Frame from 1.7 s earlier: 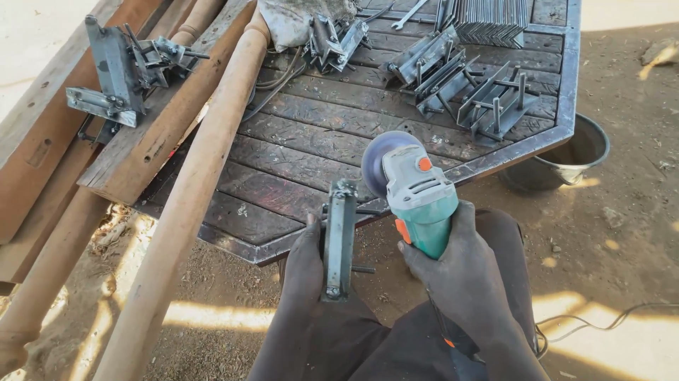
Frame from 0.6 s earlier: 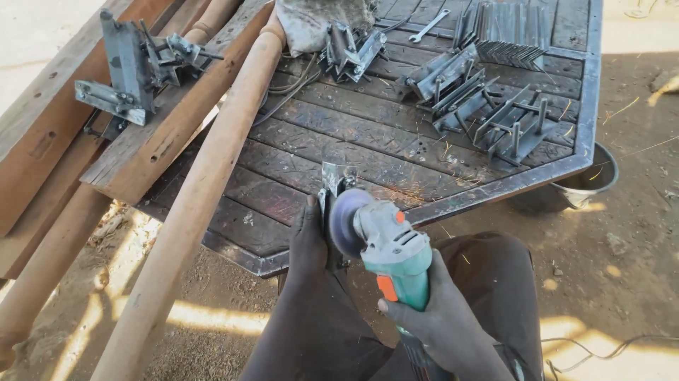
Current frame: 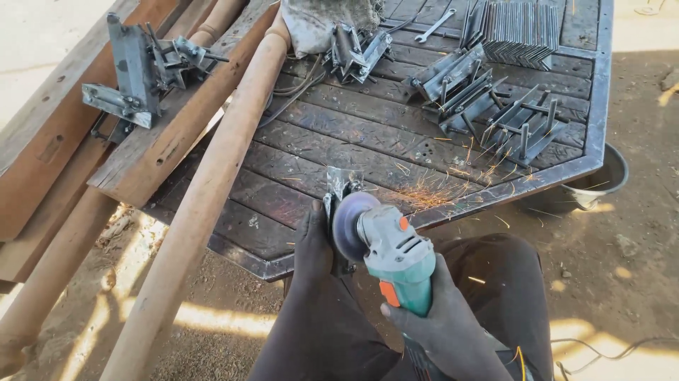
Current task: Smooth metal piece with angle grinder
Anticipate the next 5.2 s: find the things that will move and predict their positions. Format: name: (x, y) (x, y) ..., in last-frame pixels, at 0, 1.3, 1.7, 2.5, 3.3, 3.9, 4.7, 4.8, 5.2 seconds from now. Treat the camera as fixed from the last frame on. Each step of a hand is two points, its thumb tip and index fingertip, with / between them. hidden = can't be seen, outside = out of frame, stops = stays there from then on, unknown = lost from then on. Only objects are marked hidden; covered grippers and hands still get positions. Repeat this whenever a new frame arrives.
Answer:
teal and grey angle grinder: (408, 284) (401, 273) (404, 277) (402, 287) (400, 280) (429, 235) (425, 128) (423, 124) (412, 126)
welded steel bracket with bolts: (341, 218) (338, 210) (335, 216) (341, 211) (340, 215) (353, 162) (362, 138) (358, 137) (353, 134)
left hand: (315, 205)/(332, 219) (313, 203)/(327, 197) (308, 201)/(325, 217) (309, 196)/(326, 212) (312, 197)/(329, 212) (329, 141)/(348, 147) (341, 119)/(353, 139) (339, 117)/(352, 136) (335, 115)/(346, 137)
right hand: (383, 302)/(403, 251) (375, 298)/(391, 254) (379, 298)/(405, 260) (376, 304)/(404, 265) (373, 299)/(402, 263) (399, 248)/(424, 214) (393, 145)/(437, 120) (400, 141)/(441, 115) (393, 141)/(427, 116)

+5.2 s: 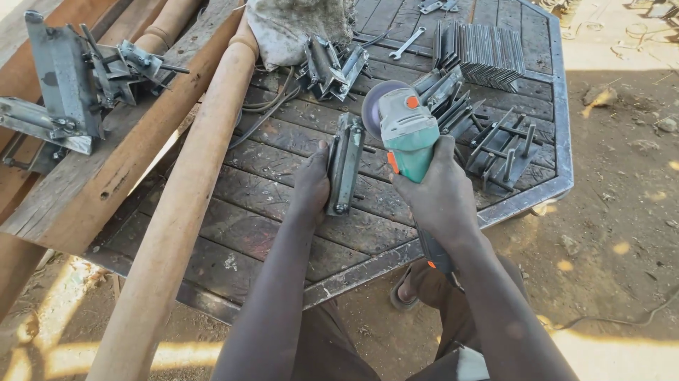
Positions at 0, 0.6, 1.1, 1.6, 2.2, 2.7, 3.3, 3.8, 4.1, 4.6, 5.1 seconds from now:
teal and grey angle grinder: (415, 161) (401, 168) (398, 171) (404, 165) (405, 159) (404, 167) (427, 230) (401, 200) (400, 214) (404, 218) (400, 220)
welded steel bracket with bolts: (344, 164) (343, 164) (343, 165) (345, 163) (344, 164) (345, 169) (333, 158) (339, 185) (336, 174) (337, 169) (333, 168)
left hand: (324, 144)/(337, 167) (319, 143)/(332, 168) (319, 143)/(330, 167) (320, 143)/(336, 169) (326, 144)/(341, 169) (324, 145)/(337, 168) (318, 135)/(339, 147) (325, 149)/(338, 161) (324, 150)/(337, 159) (322, 149)/(338, 157) (319, 143)/(337, 151)
right hand: (396, 177)/(430, 150) (387, 184)/(417, 159) (387, 189)/(416, 164) (387, 184)/(422, 155) (394, 177)/(423, 148) (394, 181)/(422, 150) (401, 241)/(428, 207) (383, 218)/(413, 183) (385, 237)/(411, 197) (386, 242)/(413, 201) (383, 243)/(408, 205)

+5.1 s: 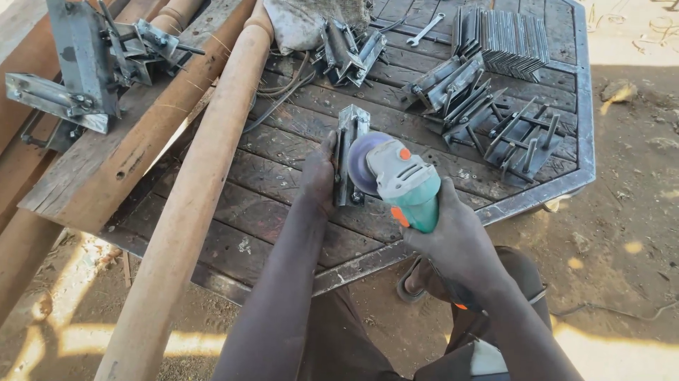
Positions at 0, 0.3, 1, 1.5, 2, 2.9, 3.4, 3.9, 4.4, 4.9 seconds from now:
teal and grey angle grinder: (419, 208) (426, 215) (439, 168) (420, 222) (420, 221) (420, 223) (453, 258) (444, 254) (424, 252) (428, 255)
welded steel bracket with bolts: (349, 156) (348, 154) (362, 156) (348, 149) (346, 148) (345, 147) (346, 141) (330, 153) stops
left hand: (335, 130)/(353, 139) (333, 129)/(350, 137) (345, 129)/(360, 140) (329, 128)/(352, 132) (333, 136)/(354, 131) (324, 129)/(345, 130) (323, 129)/(339, 123) (298, 127)/(321, 120) (305, 124)/(330, 121) (301, 127)/(324, 119)
right hand: (401, 232)/(427, 194) (404, 238)/(433, 201) (411, 186)/(450, 159) (403, 241)/(432, 207) (407, 238)/(433, 208) (406, 242)/(433, 213) (427, 278)/(453, 242) (422, 270)/(453, 248) (406, 270)/(435, 253) (412, 275)/(441, 246)

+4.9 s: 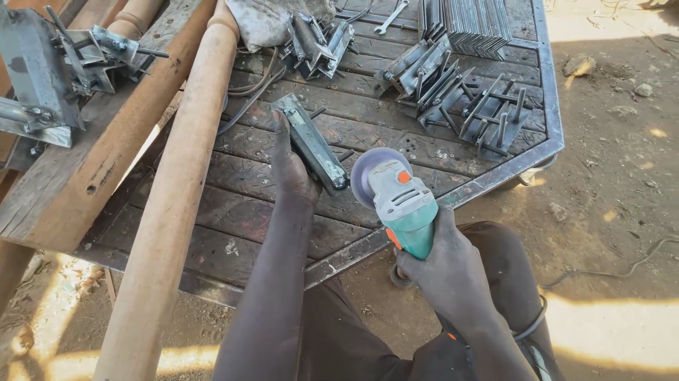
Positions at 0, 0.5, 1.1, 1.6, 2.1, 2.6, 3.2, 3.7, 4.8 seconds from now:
teal and grey angle grinder: (414, 233) (410, 234) (416, 234) (412, 236) (427, 249) (431, 252) (448, 242) (517, 242) (524, 241)
welded steel bracket with bolts: (311, 144) (310, 145) (312, 146) (315, 144) (330, 136) (330, 135) (323, 139) (326, 163) (328, 200)
left hand: (274, 117)/(298, 109) (272, 118)/(298, 112) (273, 119)/(303, 116) (280, 119)/(307, 113) (289, 119)/(321, 109) (292, 120)/(318, 105) (282, 125)/(308, 113) (300, 170)/(305, 166) (339, 228)/(315, 194)
right hand: (401, 253)/(426, 223) (398, 257)/(423, 231) (403, 257)/(430, 224) (401, 260)/(426, 229) (406, 270)/(413, 225) (409, 273)/(414, 226) (424, 258)/(437, 220) (528, 242)/(488, 235) (515, 241)/(492, 232)

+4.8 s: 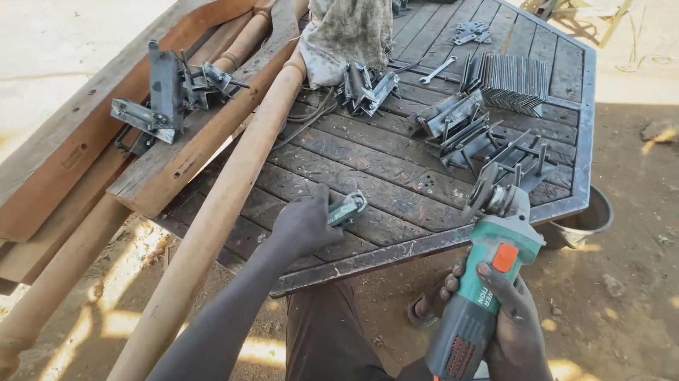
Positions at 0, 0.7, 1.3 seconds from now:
teal and grey angle grinder: (490, 270) (426, 197) (437, 231)
welded steel bracket with bolts: (339, 212) (348, 207) (331, 167)
left hand: (344, 236)/(330, 205) (337, 170)/(350, 183) (307, 155)/(310, 158)
right hand: (480, 267)/(467, 259) (404, 209)/(433, 188) (416, 244)/(423, 218)

